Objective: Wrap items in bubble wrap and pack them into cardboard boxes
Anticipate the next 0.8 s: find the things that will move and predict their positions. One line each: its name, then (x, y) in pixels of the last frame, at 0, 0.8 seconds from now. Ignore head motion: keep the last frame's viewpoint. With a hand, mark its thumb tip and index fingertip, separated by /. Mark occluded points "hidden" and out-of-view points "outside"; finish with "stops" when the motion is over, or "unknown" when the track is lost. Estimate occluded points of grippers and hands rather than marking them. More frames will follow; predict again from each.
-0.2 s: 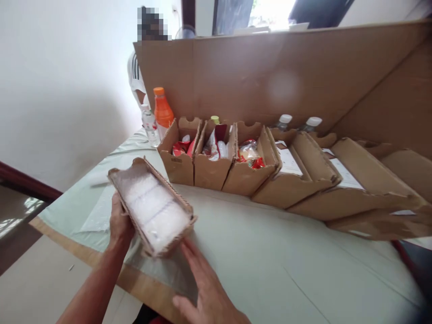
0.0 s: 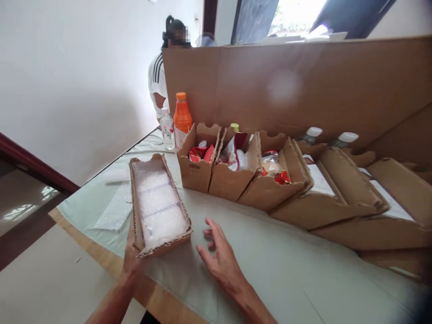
right hand: (198, 248)/(198, 222) (173, 219)/(172, 198)

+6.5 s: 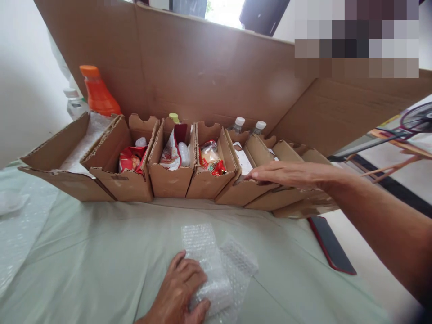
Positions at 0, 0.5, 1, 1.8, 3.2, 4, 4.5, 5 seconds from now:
curled bubble wrap strip: (206, 261) (204, 258) (190, 249) (186, 237) (185, 225) stops
small bubble wrap piece: hidden hidden (256, 233) (215, 260) (227, 267) stops
small bubble wrap sheet: hidden hidden hidden hidden (181, 288) outside (138, 274) (138, 274)
rolled bubble wrap piece: hidden hidden hidden hidden hidden (137, 143) (137, 143) (151, 192)
left hand: (202, 298)/(210, 283) (204, 304)/(210, 284) (176, 294)/(190, 277) (213, 322)/(215, 284) (183, 301)/(177, 283) outside/(168, 319) (111, 171)/(119, 161) unknown
right hand: (251, 177)/(246, 184) (236, 183)/(254, 194) outside/(292, 276) unknown

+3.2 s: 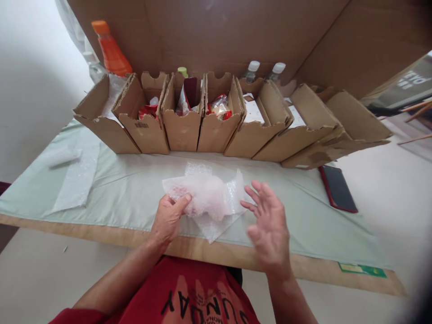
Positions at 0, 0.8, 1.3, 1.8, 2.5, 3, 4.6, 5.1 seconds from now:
large bubble wrap sheet: (113, 95) (113, 95) (113, 95) (113, 95) (113, 95) (113, 95) hidden (62, 52)
small bubble wrap sheet: (196, 195) (191, 214) (167, 194) stops
rolled bubble wrap piece: hidden (154, 95) (154, 95) (169, 132) (197, 201) (208, 228) (193, 191) (191, 191)
left hand: (197, 194)/(193, 192) (176, 210)/(187, 205) (139, 112)/(143, 106) unknown
right hand: (243, 219)/(256, 183) (237, 186)/(236, 173) (202, 203)/(194, 193) (202, 205)/(195, 192) (207, 211)/(206, 194) (217, 221)/(210, 225) (192, 201)/(186, 189) (191, 199)/(184, 187)

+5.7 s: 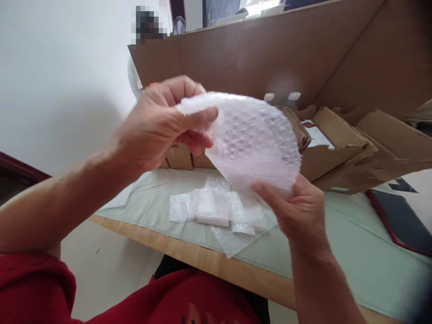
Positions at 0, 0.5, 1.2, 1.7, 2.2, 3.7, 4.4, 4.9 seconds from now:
cardboard box of red sausage packets: (385, 148) (385, 148) (385, 148) (385, 148) (385, 148) (385, 148) (391, 158) (394, 195)
large bubble wrap sheet: (250, 142) (229, 208) (222, 195) (112, 159) (125, 167) hidden hidden hidden
flat bubble wrap strip: (233, 241) (233, 241) (222, 219) (108, 170) hidden hidden hidden hidden
curled bubble wrap strip: (217, 184) (217, 184) (221, 187) (124, 167) hidden hidden hidden hidden
small bubble wrap piece: (244, 214) (235, 209) (226, 205) (115, 164) hidden hidden hidden hidden
small bubble wrap sheet: (182, 207) (182, 207) (214, 205) (118, 167) hidden hidden hidden hidden
rolled bubble wrap piece: (213, 209) (217, 206) (222, 203) (117, 164) hidden hidden hidden hidden
left hand: (220, 113)/(208, 112) (194, 192)/(190, 173) (203, 206)/(212, 185) (113, 170)/(107, 166) (134, 170)/(126, 162) (226, 220)/(234, 203) (243, 255)/(256, 252) (250, 272)/(259, 246)
right hand: (255, 181)/(262, 160) (274, 208)/(282, 196) (222, 209)/(232, 191) (114, 156)/(118, 136) (190, 186)/(189, 182) (373, 241)/(357, 229) (404, 174)/(383, 173) (394, 209)/(385, 217)

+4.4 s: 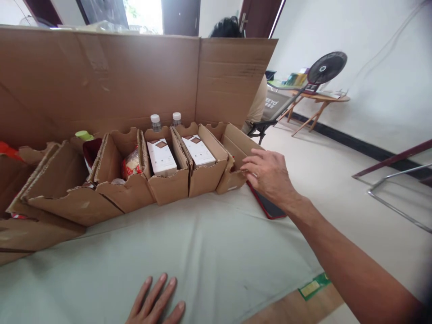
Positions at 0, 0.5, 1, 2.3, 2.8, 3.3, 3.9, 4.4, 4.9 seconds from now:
cardboard box of red sausage packets: (238, 160) (245, 193) (222, 233) (179, 201) (179, 194) stops
rectangular bubble wrap strip: hidden hidden hidden hidden outside outside outside (137, 305) (138, 302)
left hand: (171, 321)/(183, 304) outside/(180, 302) outside/(161, 309) (137, 270)/(127, 229) outside outside outside (69, 311)/(82, 277) (118, 318)/(124, 281)
right hand: (246, 171)/(238, 172) (246, 211)/(245, 219) (397, 221)/(389, 211) (200, 246)/(211, 220) unknown

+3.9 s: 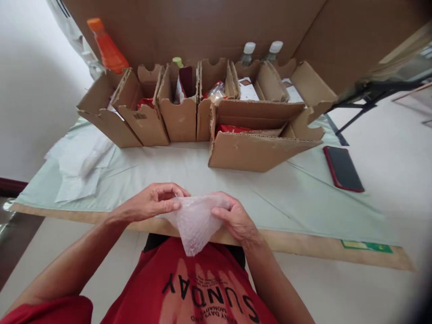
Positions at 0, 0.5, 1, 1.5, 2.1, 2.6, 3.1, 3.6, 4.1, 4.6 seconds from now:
rectangular bubble wrap strip: (196, 221) (211, 196) (212, 195) (204, 194) (188, 188) (185, 185) (185, 183) (190, 183) (190, 182) (185, 185)
left hand: (181, 205)/(182, 206) (176, 180)/(179, 168) (196, 198)/(199, 183) (174, 186)/(174, 180) (177, 163)/(180, 147) (182, 215)/(193, 208) (182, 202)/(186, 190) (183, 200)/(183, 187) (181, 206)/(184, 195) (181, 206)/(186, 207)
right hand: (213, 209)/(208, 199) (254, 192)/(269, 178) (222, 198)/(225, 182) (233, 183)/(233, 181) (207, 211)/(210, 191) (206, 212)/(205, 201) (202, 209)/(200, 188) (200, 206)/(202, 188) (206, 201)/(203, 189) (199, 208)/(194, 206)

